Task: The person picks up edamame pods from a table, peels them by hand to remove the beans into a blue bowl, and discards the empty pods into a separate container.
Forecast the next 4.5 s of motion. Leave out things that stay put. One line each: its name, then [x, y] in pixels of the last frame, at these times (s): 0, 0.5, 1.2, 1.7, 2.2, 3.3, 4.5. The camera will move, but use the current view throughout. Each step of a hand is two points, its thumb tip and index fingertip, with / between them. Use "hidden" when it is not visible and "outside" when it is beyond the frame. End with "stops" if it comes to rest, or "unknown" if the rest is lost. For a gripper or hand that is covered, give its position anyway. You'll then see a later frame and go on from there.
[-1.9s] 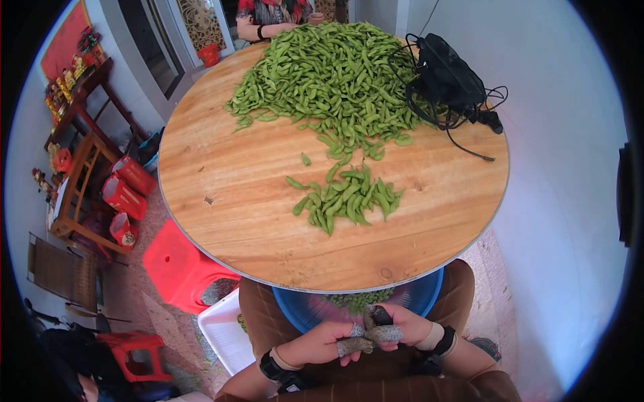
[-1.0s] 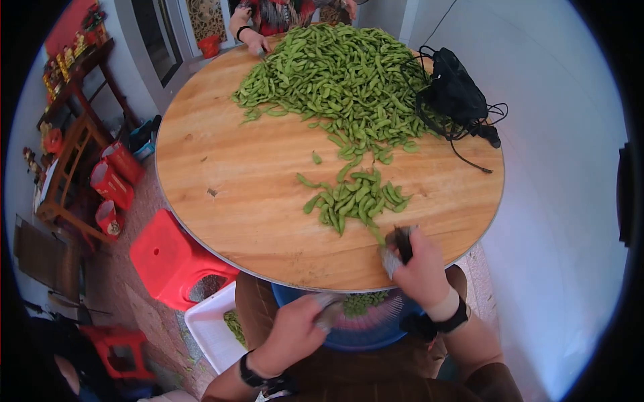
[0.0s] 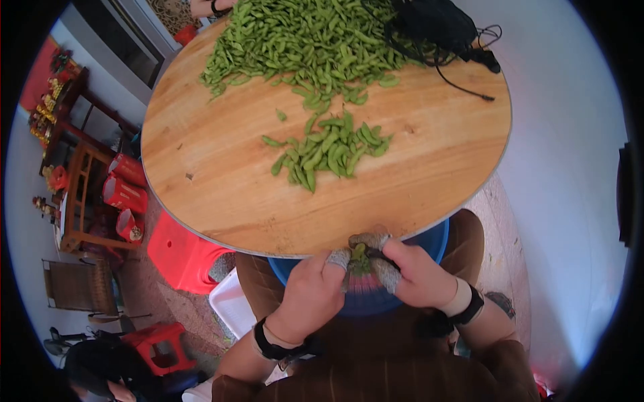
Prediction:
small black peeling tool: [379, 256] [373, 271] [370, 277] [366, 281] [361, 288] [386, 195] [388, 266]
green edamame pod: [359, 253] [352, 270] [354, 284] [355, 289] [351, 297] hidden hidden
green edamame pod: hidden hidden hidden hidden hidden [362, 175] [386, 295]
left hand: [341, 270]/[349, 251] [342, 279]/[341, 262] [336, 303]/[356, 296] [345, 304]/[356, 302] [326, 314]/[345, 311] [300, 292]/[301, 274] [374, 302]/[380, 286]
right hand: [373, 265]/[360, 242] [368, 293]/[356, 274] [370, 289]/[375, 275] [366, 294]/[374, 280] [366, 302]/[364, 284] [388, 204]/[379, 185] [389, 283]/[371, 269]

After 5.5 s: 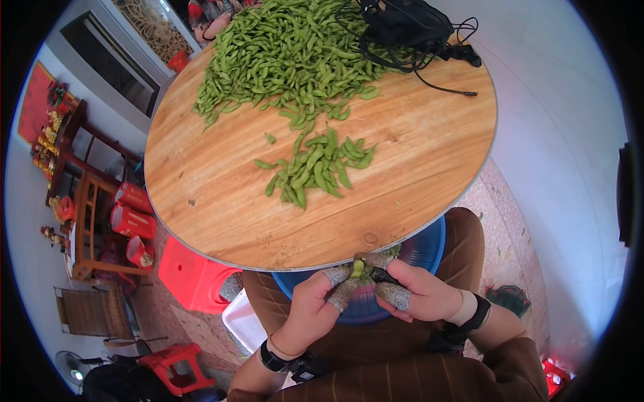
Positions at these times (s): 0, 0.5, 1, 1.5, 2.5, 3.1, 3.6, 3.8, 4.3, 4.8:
small black peeling tool: [383, 275] [382, 272] [380, 274] [379, 275] [369, 283] [374, 278] [397, 209] [371, 154] [358, 168] [389, 199]
green edamame pod: [357, 268] [361, 275] [363, 276] [367, 283] [355, 295] hidden hidden hidden hidden hidden
left hand: [352, 290]/[354, 271] [354, 287]/[357, 275] [357, 288]/[357, 279] [350, 306]/[363, 302] [338, 308]/[348, 303] [358, 308]/[363, 308] [243, 326]/[234, 323] [261, 315]/[250, 308] [336, 301]/[334, 288] [340, 297]/[342, 276]
right hand: [380, 296]/[378, 292] [380, 290]/[369, 282] [379, 287]/[368, 283] [384, 292]/[387, 276] [370, 298]/[370, 284] [360, 301]/[364, 293] [381, 225]/[388, 210] [364, 170]/[376, 158] [354, 177]/[365, 166] [387, 213]/[397, 197]

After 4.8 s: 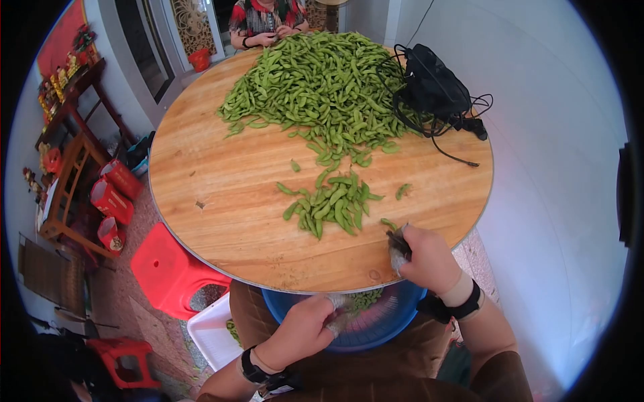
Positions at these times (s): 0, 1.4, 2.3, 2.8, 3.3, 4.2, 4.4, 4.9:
small black peeling tool: [399, 243] [383, 304] [371, 310] [395, 227] [382, 303] [373, 310] stops
green edamame pod: hidden [363, 304] [345, 309] hidden hidden hidden hidden hidden
green edamame pod: [388, 223] [388, 223] [388, 223] [383, 228] [355, 288] [355, 315] [353, 315] [359, 310]
left hand: [344, 322]/[349, 303] [358, 317]/[361, 314] [336, 315]/[344, 322] [253, 335]/[243, 326] [359, 301]/[366, 297] [350, 324]/[356, 316] [356, 326]/[352, 314] [351, 315]/[358, 320]
right hand: [396, 254]/[406, 242] [382, 318]/[370, 295] [357, 318]/[359, 309] [397, 239]/[402, 230] [372, 313]/[377, 292] [375, 321]/[359, 317] [370, 322]/[360, 319] [373, 317]/[363, 314]

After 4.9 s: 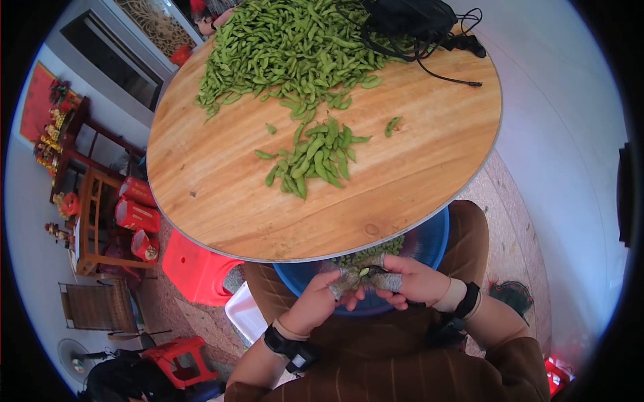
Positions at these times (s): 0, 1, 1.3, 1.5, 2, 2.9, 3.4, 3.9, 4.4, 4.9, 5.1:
small black peeling tool: [376, 270] [374, 274] [381, 271] [393, 264] [391, 119] [385, 220] [377, 259] [379, 275] [386, 271] stops
green edamame pod: [363, 272] [359, 291] [357, 295] [302, 292] hidden hidden hidden hidden hidden hidden hidden
green edamame pod: [391, 126] [391, 126] [391, 126] [391, 126] [391, 166] [385, 251] [362, 254] [364, 281] [365, 273] [364, 273] [361, 269]
left hand: [353, 280]/[363, 284] [359, 294]/[365, 293] [347, 300]/[355, 302] [287, 302]/[294, 306] [268, 306]/[263, 303] [358, 275]/[373, 254] [351, 273]/[352, 256] [363, 299]/[367, 280] [361, 287]/[365, 270] [360, 288]/[366, 275] [358, 281]/[365, 268]
right hand: [376, 280]/[365, 277] [368, 287]/[376, 275] [369, 288]/[372, 287] [382, 276]/[385, 260] [386, 131]/[400, 121] [373, 245]/[370, 240] [380, 279]/[366, 262] [385, 288]/[362, 282] [384, 286]/[377, 282] [387, 292]/[372, 274] [385, 290]/[370, 272]

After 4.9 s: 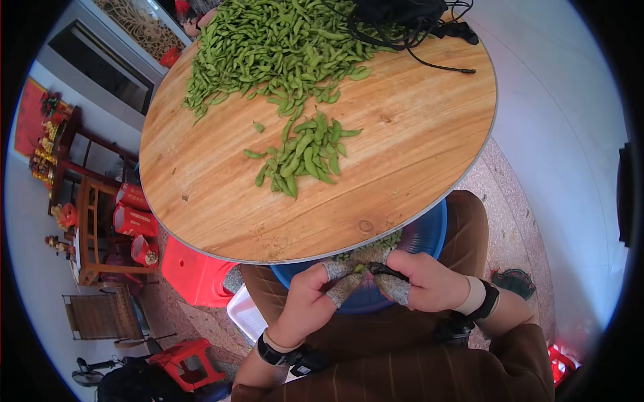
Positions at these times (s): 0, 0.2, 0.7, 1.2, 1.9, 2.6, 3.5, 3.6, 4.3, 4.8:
small black peeling tool: [385, 269] [384, 267] [377, 262] [385, 267] [377, 268] [381, 260] [381, 262] [376, 267] [390, 251] [384, 261]
left hand: [355, 284]/[360, 270] [352, 277]/[359, 263] [361, 279]/[361, 265] [364, 288]/[362, 277] [343, 275]/[345, 259] [329, 275]/[339, 266] [353, 285]/[356, 269] [348, 280]/[352, 267] [331, 269]/[335, 255] [340, 273]/[345, 261]
right hand: [383, 288]/[366, 270] [380, 286]/[365, 268] [378, 277]/[366, 275] [383, 281]/[368, 275] [373, 282]/[366, 275] [371, 276]/[362, 271] [366, 281]/[360, 270] [364, 282]/[360, 267] [376, 269]/[368, 258] [372, 281]/[367, 271]

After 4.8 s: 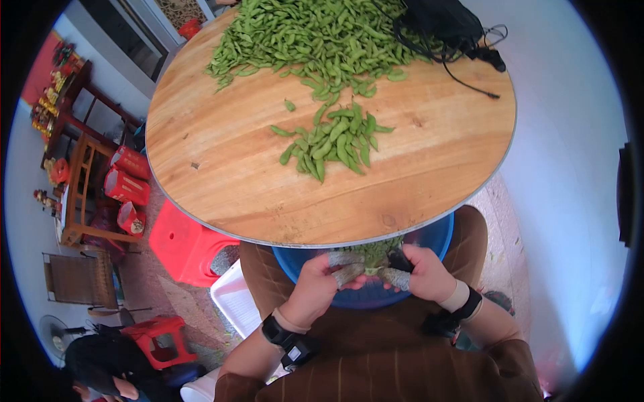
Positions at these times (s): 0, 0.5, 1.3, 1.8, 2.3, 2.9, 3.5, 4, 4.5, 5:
small black peeling tool: [399, 260] [386, 178] [383, 234] [393, 249] [393, 269] [385, 265] [381, 277] [365, 159] [392, 240] [391, 256]
green edamame pod: hidden hidden [353, 223] [370, 242] [370, 268] [364, 277] [299, 284] hidden hidden hidden
left hand: [354, 268]/[360, 257] [230, 305]/[219, 292] [354, 241]/[358, 225] [365, 260]/[370, 243] [356, 275]/[366, 272] [352, 275]/[362, 277] [299, 289]/[297, 292] [259, 285]/[252, 281] [353, 261]/[371, 261] [357, 259]/[364, 250]
right hand: [387, 279]/[382, 269] [375, 193]/[387, 183] [372, 247]/[372, 227] [400, 270]/[379, 237] [391, 291]/[369, 265] [372, 280]/[372, 273] [377, 283]/[376, 272] [368, 164]/[363, 148] [371, 266]/[370, 237] [390, 272]/[372, 241]

